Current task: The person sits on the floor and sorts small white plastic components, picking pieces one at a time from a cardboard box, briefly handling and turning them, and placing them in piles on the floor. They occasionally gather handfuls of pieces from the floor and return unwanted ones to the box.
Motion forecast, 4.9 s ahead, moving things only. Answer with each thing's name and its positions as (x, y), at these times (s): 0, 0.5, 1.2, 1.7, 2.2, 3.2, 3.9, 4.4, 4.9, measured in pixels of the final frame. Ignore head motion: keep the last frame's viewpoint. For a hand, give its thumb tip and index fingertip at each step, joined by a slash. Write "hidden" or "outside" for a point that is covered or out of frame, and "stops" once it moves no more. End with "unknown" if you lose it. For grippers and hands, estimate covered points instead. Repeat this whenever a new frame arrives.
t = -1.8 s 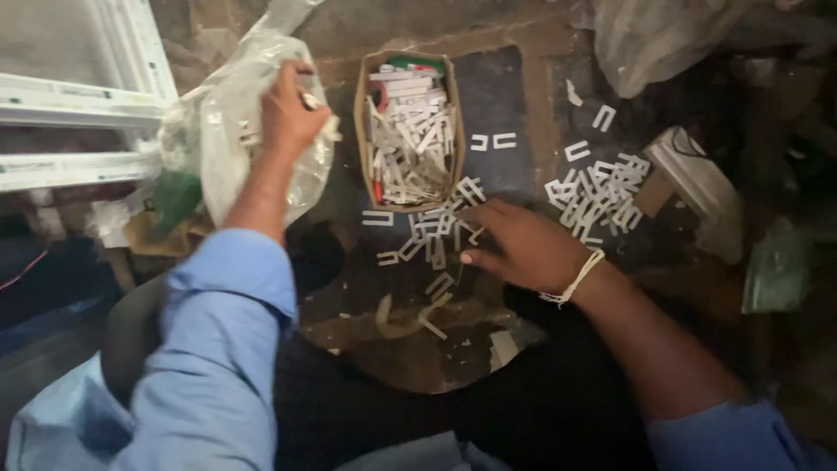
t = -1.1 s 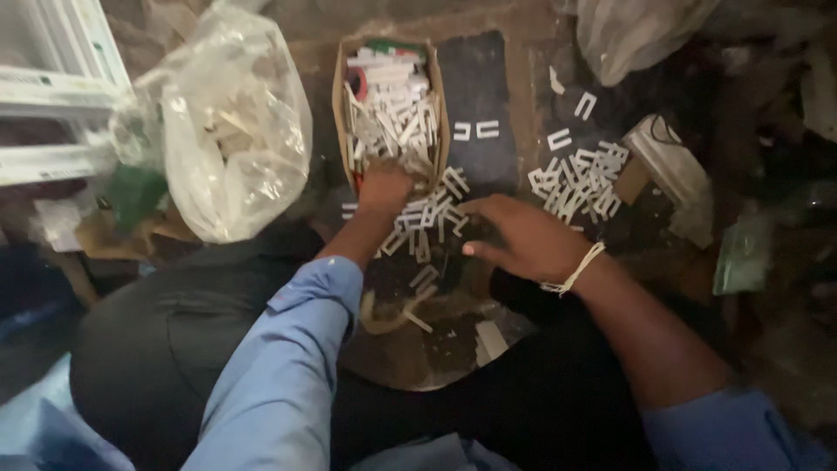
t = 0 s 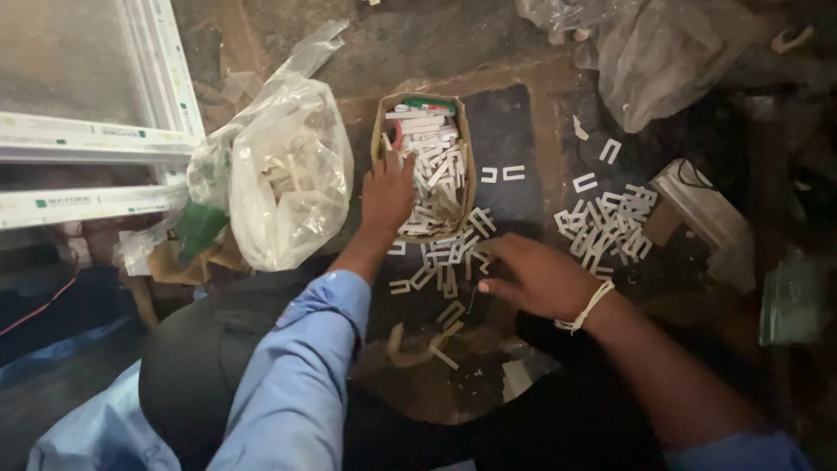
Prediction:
handful of white plastic pieces: hidden hidden hidden (439, 208) (496, 251) (450, 196) (460, 208) (455, 228) (457, 230)
cream slotted plastic piece: hidden hidden hidden hidden hidden (486, 165) (489, 174) (515, 167) (547, 171)
white U-shaped plastic piece: hidden hidden hidden hidden hidden hidden (465, 217) (502, 213) (516, 208)
left hand: (411, 179)/(411, 152) (456, 208)/(464, 179) (451, 214)/(462, 204) (437, 220)/(460, 195) (488, 297)/(519, 255) (432, 143)/(430, 141) (443, 179)/(466, 160) (452, 186)/(471, 174) (486, 219)/(472, 205)
right hand: (484, 288)/(482, 249) (489, 301)/(482, 259) (486, 308)/(477, 261) (500, 261)/(501, 221) (555, 188)/(478, 200) (480, 172)/(470, 162) (485, 188)/(474, 158) (535, 173)/(489, 162) (528, 183)/(517, 173)

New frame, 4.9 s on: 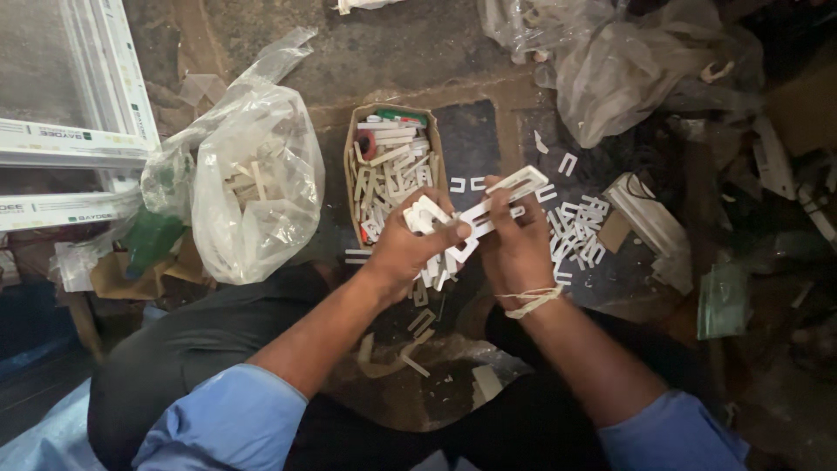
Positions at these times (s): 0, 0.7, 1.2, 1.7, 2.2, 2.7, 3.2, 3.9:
handful of white plastic pieces: (434, 238) (431, 219) (425, 213) (426, 221) (440, 219) (399, 187) (428, 220) (426, 217)
cream slotted plastic piece: (518, 183) (552, 179) (446, 290) hidden hidden hidden hidden hidden
white U-shaped plastic piece: (489, 217) (484, 203) (475, 225) (482, 239) hidden hidden hidden hidden
white U-shaped plastic piece: hidden hidden hidden hidden (492, 247) (505, 216) hidden hidden
left hand: (462, 228)/(448, 215) (466, 217)/(451, 196) (459, 230)/(449, 199) (454, 242)/(441, 216) (469, 242)/(456, 217) (438, 193)/(421, 175) (449, 198)/(446, 193) (449, 207)/(444, 183)
right hand: (501, 194)/(489, 184) (557, 174)/(562, 151) (455, 280)/(451, 260) (485, 243)/(480, 226) (542, 240)/(549, 224) (518, 238)/(522, 231) (471, 263)/(468, 242) (508, 225)/(495, 219)

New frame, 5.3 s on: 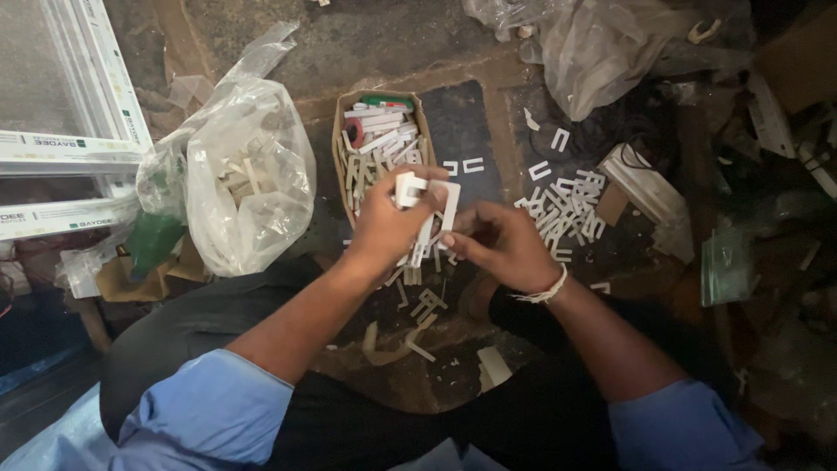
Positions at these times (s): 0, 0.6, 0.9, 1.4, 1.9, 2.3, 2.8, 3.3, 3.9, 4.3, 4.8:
handful of white plastic pieces: (415, 204) (402, 197) (408, 200) (437, 237) (425, 223) (401, 194) (421, 232) (400, 197) (429, 222) (435, 206) (426, 193)
white U-shaped plastic piece: (446, 204) (502, 176) hidden hidden hidden hidden hidden hidden hidden hidden hidden
cream slotted plastic piece: hidden hidden hidden (457, 218) (526, 201) (466, 203) hidden hidden hidden hidden hidden
white U-shaped plastic piece: hidden hidden hidden hidden hidden hidden hidden hidden (441, 251) (467, 216) (476, 208)
left hand: (443, 186)/(440, 173) (405, 151)/(423, 151) (396, 142)/(433, 153) (472, 229)/(474, 210) (456, 205)/(459, 191) (389, 131)/(435, 148) (434, 172)/(449, 176) (387, 139)/(426, 155) (450, 210)/(450, 186) (449, 211)/(451, 183) (443, 189)/(447, 168)
right hand: (453, 241)/(454, 233) (518, 206)/(526, 198) (538, 218)/(565, 209) (469, 221)/(472, 201) (524, 200)/(540, 189) (477, 209)/(475, 201) (444, 237)/(455, 211) (465, 251)/(470, 248) (447, 236)/(446, 239) (478, 216)/(475, 222) (494, 203)/(479, 209)

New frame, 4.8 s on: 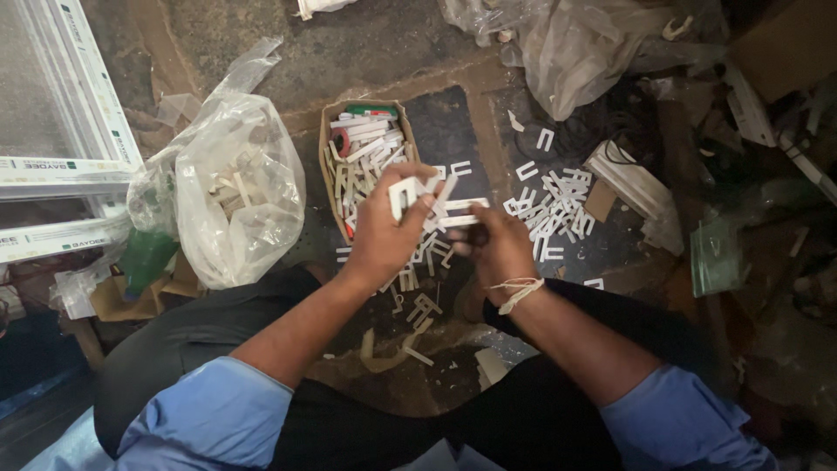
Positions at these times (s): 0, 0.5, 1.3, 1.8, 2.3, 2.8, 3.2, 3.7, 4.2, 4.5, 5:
handful of white plastic pieces: (411, 199) (366, 166) (383, 181) (396, 187) (401, 193) (387, 174) (392, 180) (383, 172) stops
white U-shaped plastic piece: (463, 212) (434, 229) hidden hidden hidden hidden hidden hidden hidden hidden hidden
white U-shaped plastic piece: hidden hidden hidden (418, 208) (440, 201) (446, 214) hidden hidden hidden hidden hidden
white U-shaped plastic piece: hidden hidden hidden hidden (460, 183) (417, 172) (426, 180) (424, 257) hidden hidden hidden
left hand: (427, 195)/(430, 174) (379, 157)/(363, 130) (395, 167)/(385, 153) (413, 179)/(411, 163) (423, 195)/(427, 174) (415, 177)/(404, 175) (421, 186)/(413, 186) (409, 166)/(408, 174) (396, 163)/(397, 174) stops
right hand: (480, 206)/(466, 213) (446, 221)/(444, 218) (479, 192)/(475, 184) (517, 207)/(523, 189) (461, 201)/(454, 204) (455, 228)/(462, 225) (447, 227)/(451, 219) (433, 258)/(436, 253) (429, 275)/(435, 268) (437, 260)/(439, 256) (414, 265)/(428, 253)

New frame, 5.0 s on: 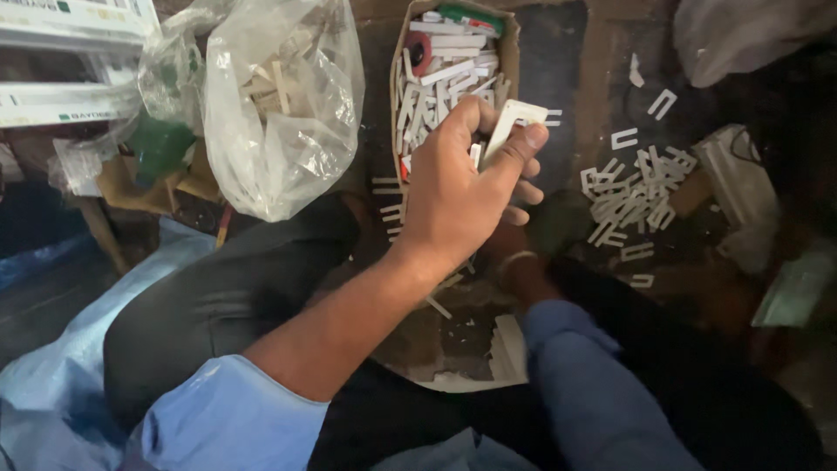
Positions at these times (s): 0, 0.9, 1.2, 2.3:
handful of white plastic pieces: (510, 133) (476, 125) (507, 115) (446, 151)
left hand: (538, 127)/(519, 145) (511, 117)/(490, 136) (538, 110)/(516, 126) (496, 140)/(500, 140)
right hand: (467, 218)/(483, 206) (426, 241)/(437, 222) (431, 236)/(439, 213) (587, 222)/(597, 207)

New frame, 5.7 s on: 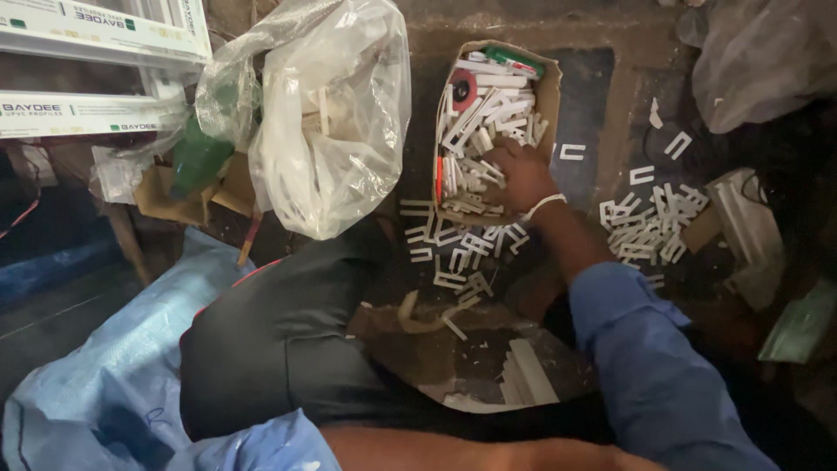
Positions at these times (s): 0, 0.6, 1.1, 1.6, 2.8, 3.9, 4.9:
handful of white plastic pieces: (494, 167) (672, 193) (679, 247) (645, 218) (655, 263) (553, 282) (787, 246)
white plastic piece with thread: hidden hidden (632, 179) (583, 142) outside hidden hidden
right hand: (480, 185)/(474, 146) (659, 211)/(655, 166) (686, 261)/(675, 204) (663, 233)/(635, 185) (690, 283)/(663, 233) (574, 285)/(531, 254) (820, 289)/(805, 192)

